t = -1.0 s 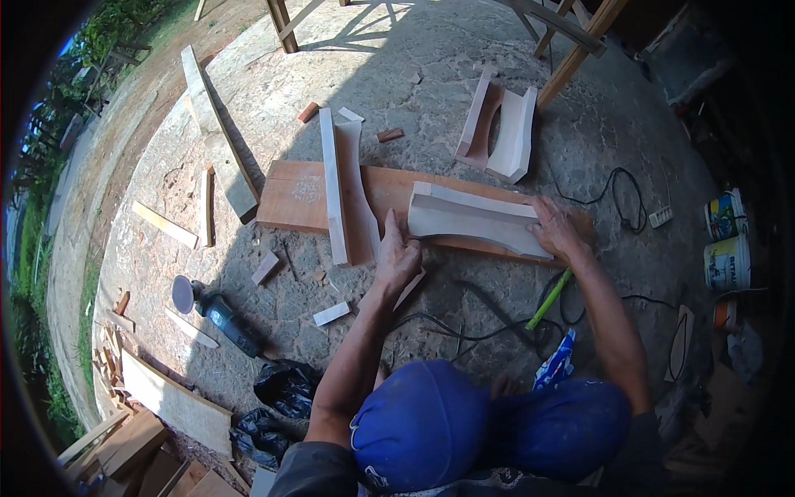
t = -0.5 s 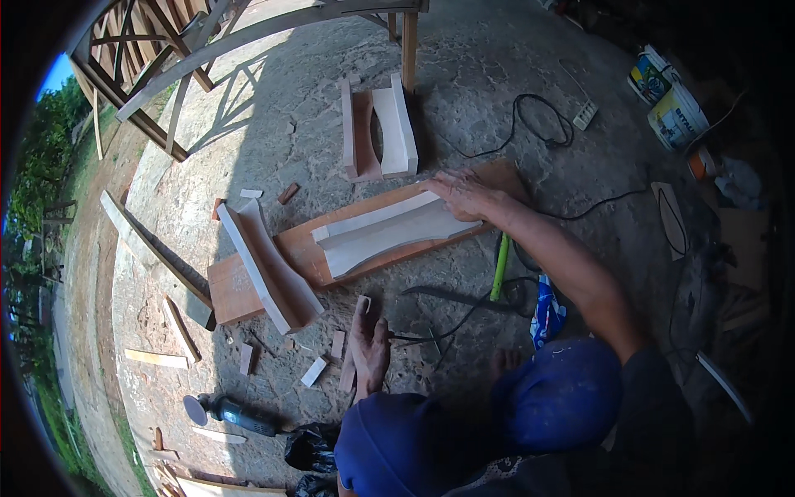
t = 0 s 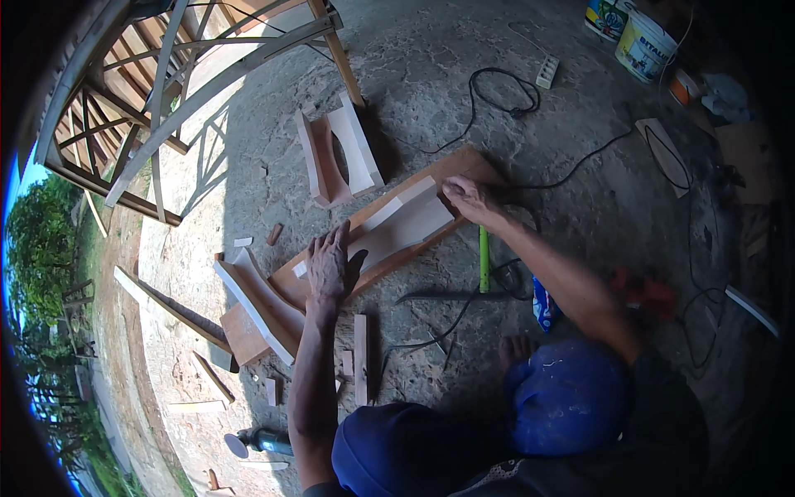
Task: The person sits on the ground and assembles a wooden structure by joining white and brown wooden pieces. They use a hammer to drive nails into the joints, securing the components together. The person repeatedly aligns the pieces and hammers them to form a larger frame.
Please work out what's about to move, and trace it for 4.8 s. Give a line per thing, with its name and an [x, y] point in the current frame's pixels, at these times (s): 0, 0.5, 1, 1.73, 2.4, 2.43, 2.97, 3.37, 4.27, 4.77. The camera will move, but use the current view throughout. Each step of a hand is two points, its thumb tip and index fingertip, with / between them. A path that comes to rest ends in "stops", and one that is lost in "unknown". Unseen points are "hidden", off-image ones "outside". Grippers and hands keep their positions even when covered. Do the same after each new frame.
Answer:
pale wooden channel assembly with curved sides: [383, 232] [334, 157] [312, 130] [289, 138] [447, 140] [445, 143] [334, 164] [321, 147] hidden hidden
left hand: [358, 251]/[348, 226] [334, 175]/[346, 169] [321, 126]/[347, 119] [304, 142]/[335, 132] [384, 186]/[370, 188] [388, 183]/[370, 182] [355, 162]/[357, 156] [294, 160]/[299, 155] unknown
right hand: [443, 186]/[444, 186] [439, 159]/[427, 155] [402, 187]/[375, 163] [373, 256]/[353, 194] [464, 143]/[488, 145] [466, 144]/[489, 144] [534, 308]/[512, 203] [512, 378]/[508, 356] [666, 414]/[651, 410] unknown

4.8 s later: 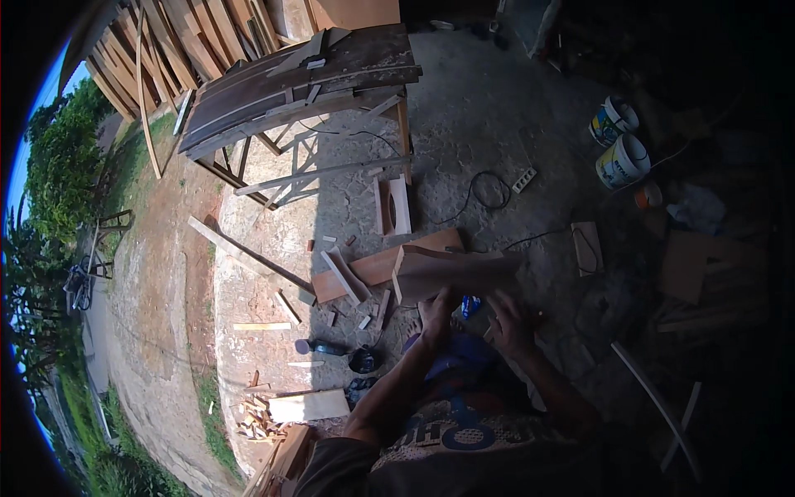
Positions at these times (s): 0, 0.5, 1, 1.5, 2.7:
pale wooden channel assembly with curved sides: [455, 273] [458, 271] [440, 277] [397, 283] [430, 286]
left hand: [450, 287]/[455, 289] [453, 292]/[454, 291] [431, 283]/[437, 280] [388, 259]/[405, 265] [448, 295]/[439, 287]
right hand: [493, 317]/[492, 297] [476, 302]/[472, 283] [449, 316]/[445, 297] [460, 320]/[458, 298] [461, 326]/[460, 297]

